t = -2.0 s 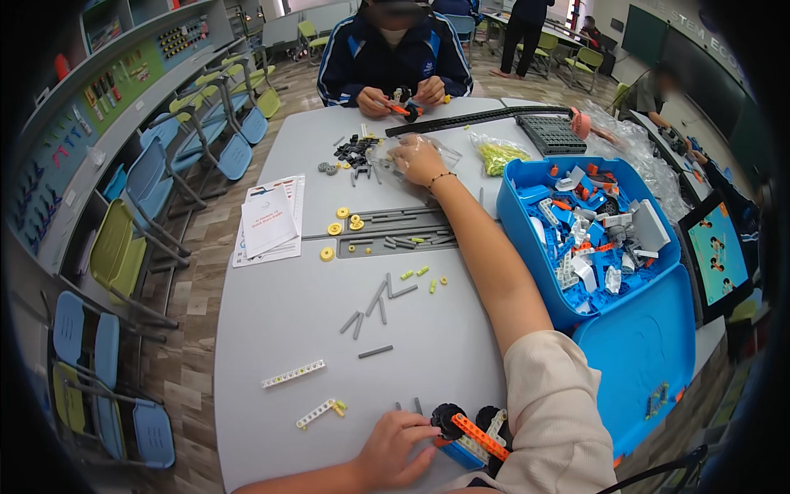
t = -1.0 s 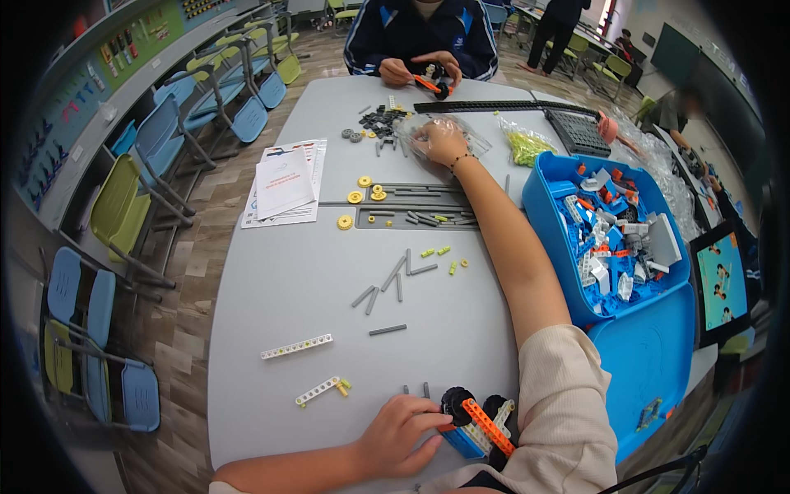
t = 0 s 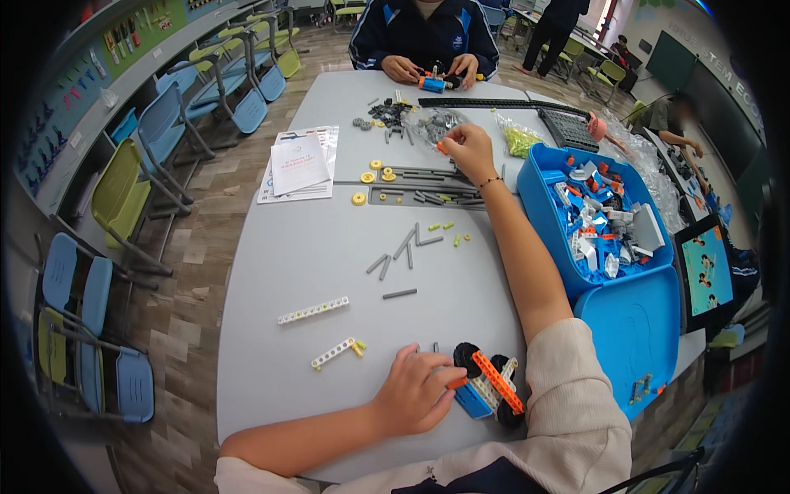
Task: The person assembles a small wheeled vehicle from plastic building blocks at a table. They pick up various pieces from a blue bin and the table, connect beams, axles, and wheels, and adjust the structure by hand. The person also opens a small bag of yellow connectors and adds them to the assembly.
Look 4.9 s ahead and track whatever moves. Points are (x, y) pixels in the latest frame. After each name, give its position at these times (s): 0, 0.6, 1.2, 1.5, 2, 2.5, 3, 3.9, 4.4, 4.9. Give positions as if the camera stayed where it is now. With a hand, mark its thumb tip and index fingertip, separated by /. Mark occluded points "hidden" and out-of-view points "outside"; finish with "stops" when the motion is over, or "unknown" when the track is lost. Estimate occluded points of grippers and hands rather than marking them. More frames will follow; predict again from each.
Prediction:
right hand: (444, 143)/(447, 142) (465, 144)/(460, 142) (437, 134)/(434, 125) (439, 127)/(430, 119) (468, 147)/(470, 142) (457, 161)/(466, 154) (455, 156)/(459, 148) (456, 151)/(458, 144) (458, 154)/(459, 149) (437, 152)/(445, 149)

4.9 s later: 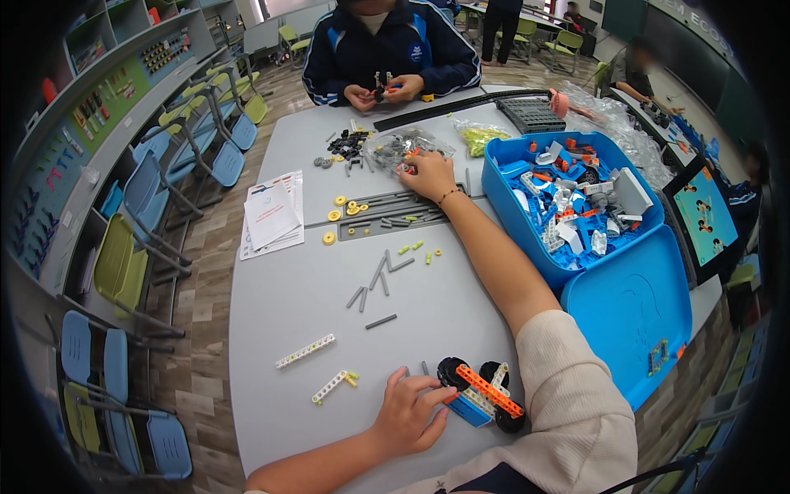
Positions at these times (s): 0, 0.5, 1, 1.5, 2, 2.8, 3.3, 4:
small orange block with gray gear: (405, 168) (429, 158) (411, 156) (401, 372) (496, 348) (599, 300) (450, 360) (335, 260)
left hand: (443, 412)/(450, 392) (441, 409)/(450, 389) (435, 395)/(436, 377) unknown
right hand: (401, 172)/(409, 167) (435, 148)/(428, 159) (431, 147)/(399, 144) (430, 387)/(430, 394) (520, 408)/(572, 387) (681, 367)/(639, 334) (495, 461)/(539, 472) (402, 358)/(410, 325)

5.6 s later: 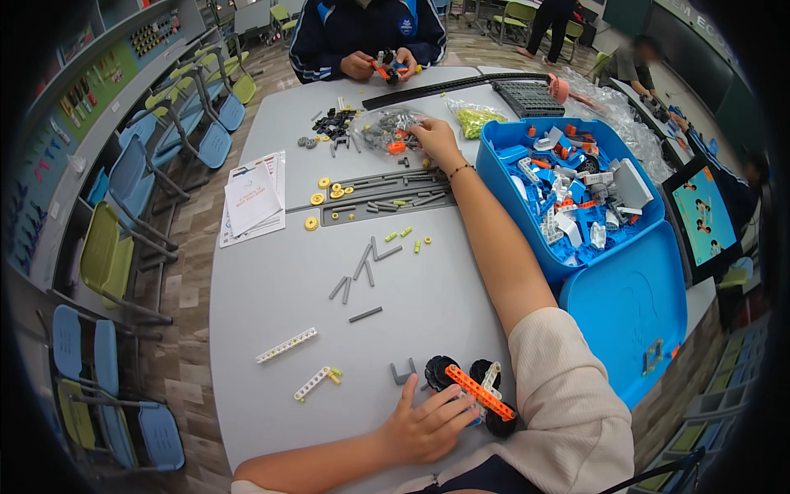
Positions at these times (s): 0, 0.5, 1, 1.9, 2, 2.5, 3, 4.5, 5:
left hand: (454, 428)/(474, 415) (448, 421)/(472, 405) (449, 419)/(470, 405) (449, 416)/(467, 405) (449, 414)/(467, 405) (450, 418)/(466, 405) (445, 418)/(464, 408) (450, 418)/(470, 406) (448, 404)/(451, 368)
right hand: (411, 131)/(411, 132) (420, 160)/(421, 155) (401, 163)/(404, 157) (428, 173)/(430, 169) (428, 174)/(430, 171) (430, 170)/(433, 163) (404, 133)/(410, 125) (434, 172)/(419, 163) (429, 164)/(422, 160)

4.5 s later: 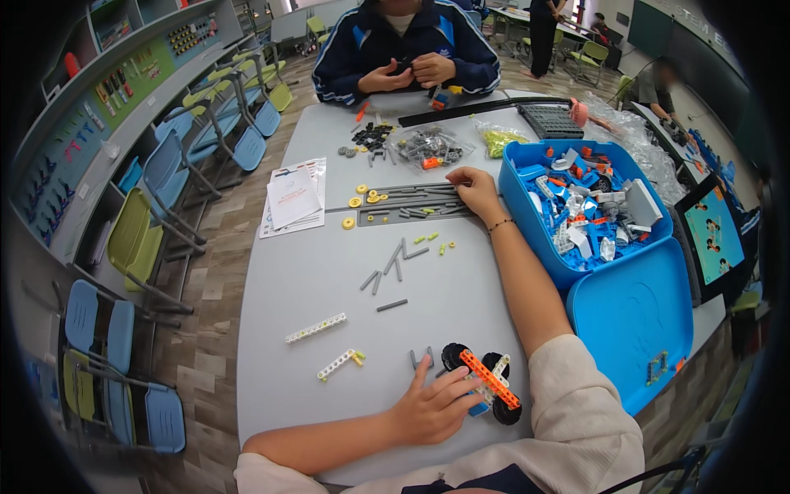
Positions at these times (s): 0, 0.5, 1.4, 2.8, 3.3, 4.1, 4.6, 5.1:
wheeled block vehicle assembly: (483, 382) (483, 382) (481, 383) (477, 384) (482, 419) (483, 417) (484, 407) (488, 397)
gray U-shaped bracket: (421, 359) (421, 359) (421, 359) (421, 359) (421, 359) (421, 359) (421, 359) (407, 348)
left hand: (460, 412)/(479, 399) (459, 397)/(465, 358) (449, 374)/(452, 340) (443, 360)/(444, 327) (445, 395)/(445, 385) (460, 412)/(456, 407) (412, 370)/(409, 346) (413, 365)/(401, 344)
right hand: (461, 187)/(448, 178) (456, 179)/(450, 175) (459, 181)/(454, 174) (471, 383)/(477, 339) (488, 436)/(487, 381) (469, 427)/(455, 386) (484, 405)/(473, 369) (487, 393)/(474, 352)

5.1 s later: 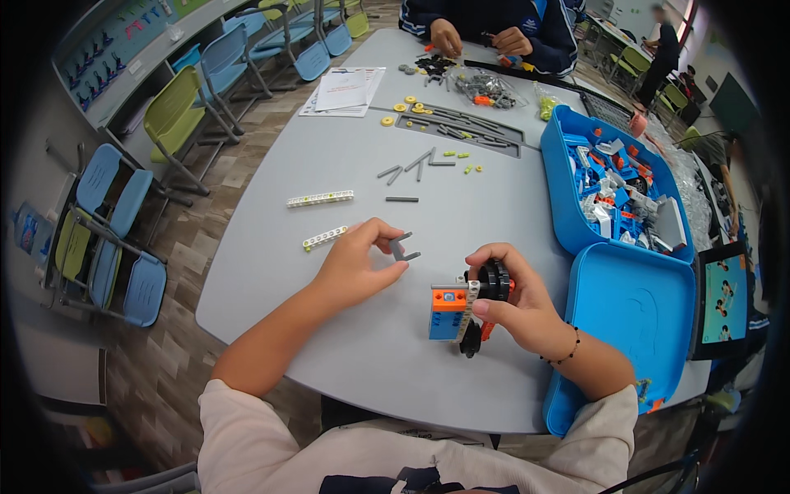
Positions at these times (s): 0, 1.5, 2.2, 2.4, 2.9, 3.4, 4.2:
wheeled block vehicle assembly: (469, 306) (461, 308) (452, 308) (445, 302) (434, 312) (439, 311) (461, 317)
gray U-shaped bracket: (402, 247) (410, 279) (363, 261) (363, 258) (374, 273) (375, 270) (433, 289)
left hand: (402, 268)/(398, 241) (420, 299)/(422, 263) (356, 267)/(357, 246) (358, 267)/(358, 245) (379, 278)/(377, 257) (368, 267)/(370, 259) (417, 290)/(433, 276)
right hand: (469, 308)/(469, 261) (463, 298)/(464, 258) (433, 301)/(434, 258) (425, 300)/(430, 255) (415, 307)/(419, 262) (422, 303)/(425, 257) (461, 292)/(456, 263)

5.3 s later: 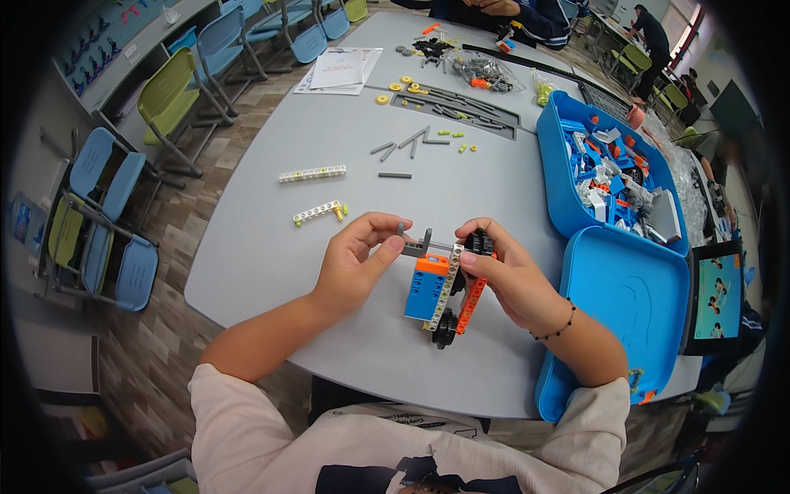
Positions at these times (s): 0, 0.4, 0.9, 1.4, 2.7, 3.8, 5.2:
wheeled block vehicle assembly: (447, 287) (446, 287) (448, 290) (445, 286) (410, 288) (407, 269) (423, 304)
gray U-shaped bracket: (415, 243) (423, 251) (428, 263) (428, 250) (418, 242) (397, 230) (434, 269)
left hand: (400, 244)/(406, 226) (405, 254)/(414, 231) (411, 269)/(422, 246) (418, 272)/(426, 251) (399, 240)/(413, 240) (381, 235)/(388, 227) (409, 275)/(418, 255)
right hand: (458, 255)/(455, 237) (455, 261)/(454, 239) (448, 275)/(450, 245) (449, 277)/(452, 238) (444, 298)/(441, 257) (446, 274)/(444, 221) (451, 279)/(445, 265)

